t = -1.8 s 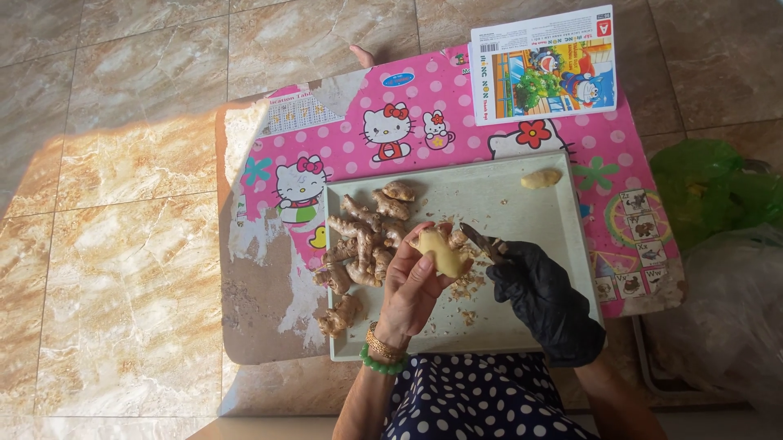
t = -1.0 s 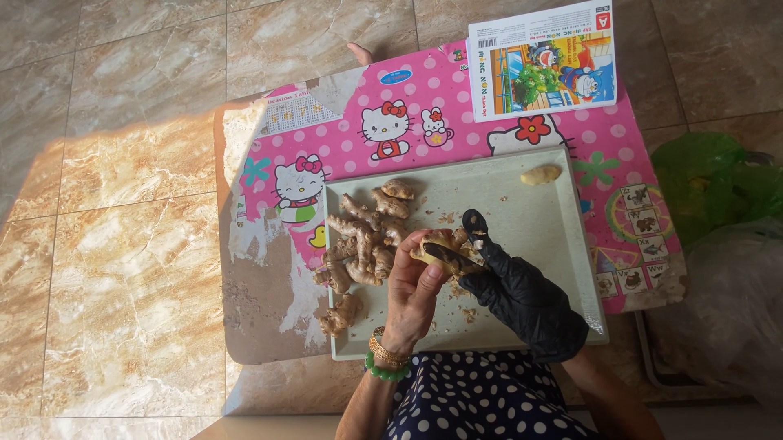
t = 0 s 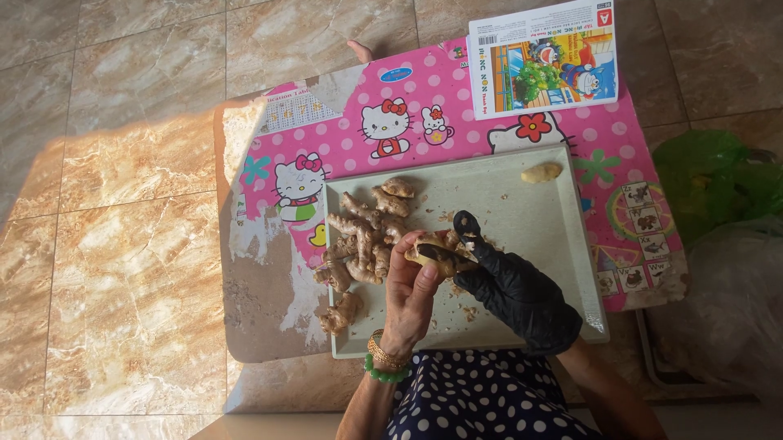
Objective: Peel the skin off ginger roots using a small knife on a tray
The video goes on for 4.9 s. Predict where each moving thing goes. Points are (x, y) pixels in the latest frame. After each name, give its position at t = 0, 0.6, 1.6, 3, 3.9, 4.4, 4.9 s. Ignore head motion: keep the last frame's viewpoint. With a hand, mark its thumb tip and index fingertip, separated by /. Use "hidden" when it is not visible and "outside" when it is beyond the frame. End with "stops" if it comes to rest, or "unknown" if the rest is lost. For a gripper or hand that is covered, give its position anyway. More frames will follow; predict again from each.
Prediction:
partly peeled knobby ginger root: (433, 254) (436, 256) (435, 251) (441, 256) (633, 298) (711, 316) (462, 252)
small knife with yellow handle: (455, 260) (457, 258) (457, 262) (456, 261) (657, 303) (557, 262) (498, 237)
left hand: (431, 264)/(421, 230) (434, 263)/(423, 231) (430, 259)/(427, 224) (436, 265)/(432, 234) (622, 305)/(639, 268) (698, 328)/(723, 298) (454, 259)/(453, 229)
right hand: (449, 288)/(459, 242) (460, 274)/(464, 217) (476, 286)/(474, 230) (470, 280)/(473, 219) (509, 273)/(508, 238) (513, 259)/(504, 229) (525, 271)/(509, 243)

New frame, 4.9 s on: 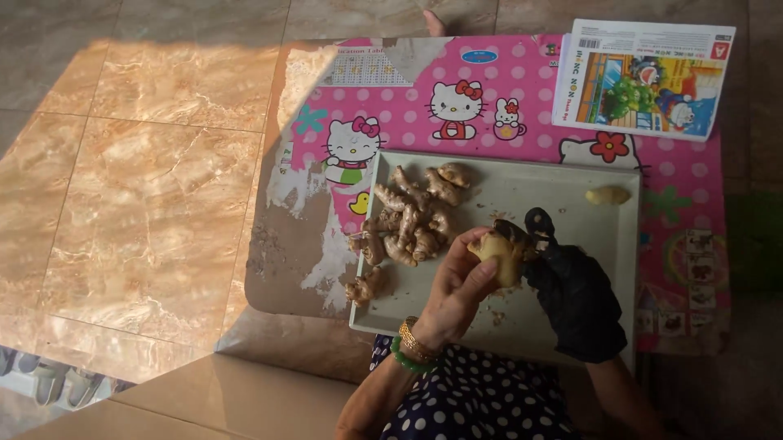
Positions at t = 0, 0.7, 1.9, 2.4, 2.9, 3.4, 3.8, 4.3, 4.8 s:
partly peeled knobby ginger root: (499, 257) (475, 248) (480, 241) (487, 244) (488, 244) (486, 242) (489, 247) (489, 247) (487, 253)
small knife with yellow handle: (524, 242) (507, 288) (520, 260) (501, 269) (502, 265) (501, 256) (506, 248) (533, 247) (503, 267)
left hand: (491, 263)/(491, 230) (458, 243)/(472, 209) (468, 232)/(482, 211) (475, 241)/(485, 218) (474, 244)/(481, 220) (473, 244)/(477, 219) (474, 241)/(478, 221) (472, 232)/(489, 210) (473, 240)/(492, 216)
right hand: (546, 281)/(534, 250) (547, 306)/(523, 273) (539, 297)/(528, 255) (517, 284)/(512, 231) (516, 282)/(522, 223) (514, 276)/(515, 217) (515, 268)/(525, 215) (534, 278)/(530, 214) (536, 300)/(511, 267)

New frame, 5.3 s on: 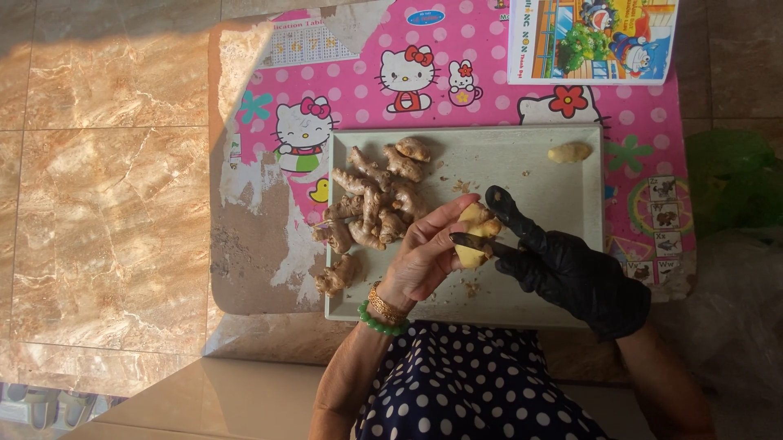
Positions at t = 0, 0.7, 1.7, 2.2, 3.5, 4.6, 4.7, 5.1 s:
partly peeled knobby ginger root: (473, 233) (471, 234) (472, 241) (465, 234) (465, 241) (462, 244) stops
small knife with yellow handle: (491, 247) (481, 242) (490, 242) (499, 241) (476, 252) stops
left hand: (457, 224)/(474, 193) (456, 224)/(470, 194) (456, 225)/(474, 204) (456, 210)/(481, 195) (466, 266)/(473, 208) (470, 284)/(470, 220) (473, 289)/(474, 225) (468, 280)/(471, 223)
right hand: (523, 280)/(516, 271) (508, 266)/(494, 205) (512, 262)/(482, 223) (511, 265)/(502, 201) (506, 280)/(494, 265) (493, 283)/(486, 215) stops

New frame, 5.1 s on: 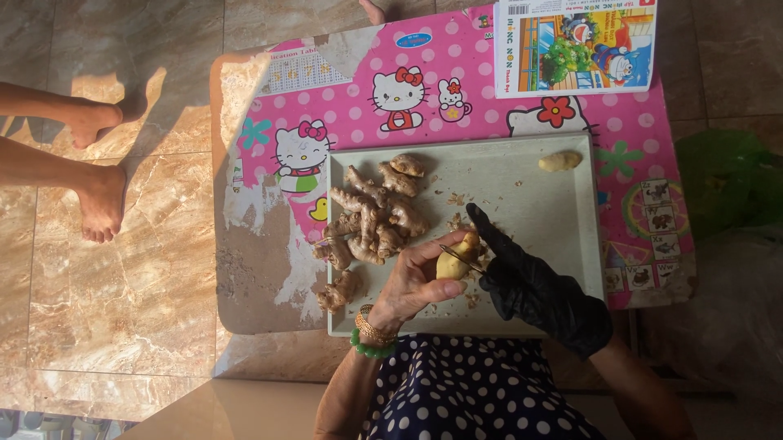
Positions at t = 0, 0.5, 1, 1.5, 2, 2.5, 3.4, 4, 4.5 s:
partly peeled knobby ginger root: (456, 257) (454, 250) (453, 239) (456, 241) (459, 241) (451, 232) (446, 238) (449, 235) (443, 238)
small knife with yellow handle: (472, 266) (491, 241) (479, 246) (482, 242) (486, 243) (476, 241) (463, 240) (454, 257) (457, 253)
left hand: (463, 289)/(465, 234) (444, 270)/(465, 231) (432, 246)/(454, 218) (456, 261)/(455, 225) (455, 253)/(461, 224) (426, 237)/(447, 211) (424, 250)/(440, 220) (423, 246)/(441, 215) (426, 255)/(436, 218)
right hand: (493, 288)/(483, 225) (515, 270)/(496, 254) (509, 268)/(496, 244) (523, 285)/(517, 259) (481, 269)/(484, 229) (466, 275)/(478, 224) (463, 278)/(468, 239) (462, 280)/(473, 229) (465, 281)/(477, 221)

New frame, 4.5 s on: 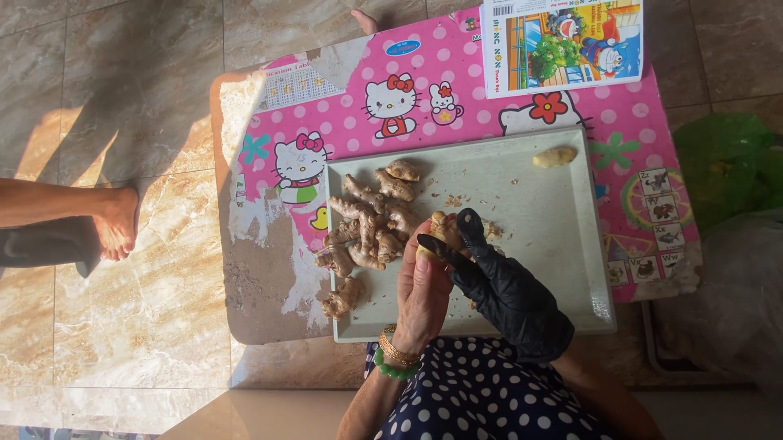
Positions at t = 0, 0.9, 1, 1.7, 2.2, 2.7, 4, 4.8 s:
partly peeled knobby ginger root: (437, 240) (428, 248) (430, 246) (436, 254) (435, 244) (428, 243) (422, 250) (434, 243)
small knife with yellow handle: (450, 254) (449, 252) (448, 248) (455, 229) (452, 258) (443, 254) (442, 250) (451, 258)
left hand: (420, 257)/(429, 221) (418, 267)/(420, 227) (417, 266)/(417, 226) (439, 274)/(426, 241) (433, 257)/(419, 214) (431, 252)/(418, 224) (435, 257)/(424, 224) (439, 257)/(429, 228)
right hand: (460, 281)/(467, 221) (454, 273)/(459, 222) (455, 268)/(458, 218) (454, 271)/(456, 221) (463, 282)/(467, 222) (453, 280)/(455, 232) (452, 271)/(445, 228) (462, 282)/(468, 226)

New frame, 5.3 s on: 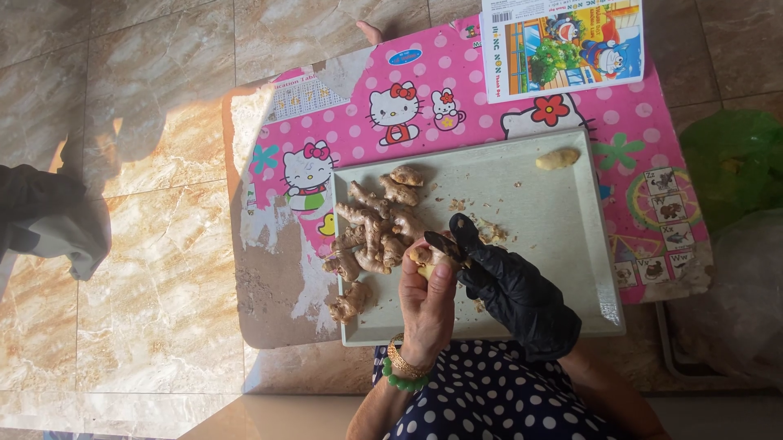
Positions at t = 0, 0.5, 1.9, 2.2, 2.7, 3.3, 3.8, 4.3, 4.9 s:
partly peeled knobby ginger root: (431, 259) (432, 261) (443, 249) (445, 250) (444, 250) (446, 256) (445, 254) (439, 247) (436, 244)
small knife with yellow handle: (453, 252) (448, 253) (471, 243) (473, 243) (470, 239) (487, 240) (478, 255) stops
left hand: (445, 267)/(432, 243) (447, 268)/(431, 243) (460, 263)/(439, 234) (461, 266)/(442, 237) (457, 263)/(439, 231) (438, 251)/(437, 228) (432, 246)/(438, 224) (431, 247)/(426, 221) (426, 245)/(420, 223)
right hand: (467, 279)/(462, 233) (456, 276)/(460, 230) (470, 258)/(455, 210) (483, 283)/(478, 230) (484, 281)/(474, 236) (492, 280)/(473, 247) (507, 281)/(486, 250) (495, 263)/(475, 272) (507, 283)/(493, 251)

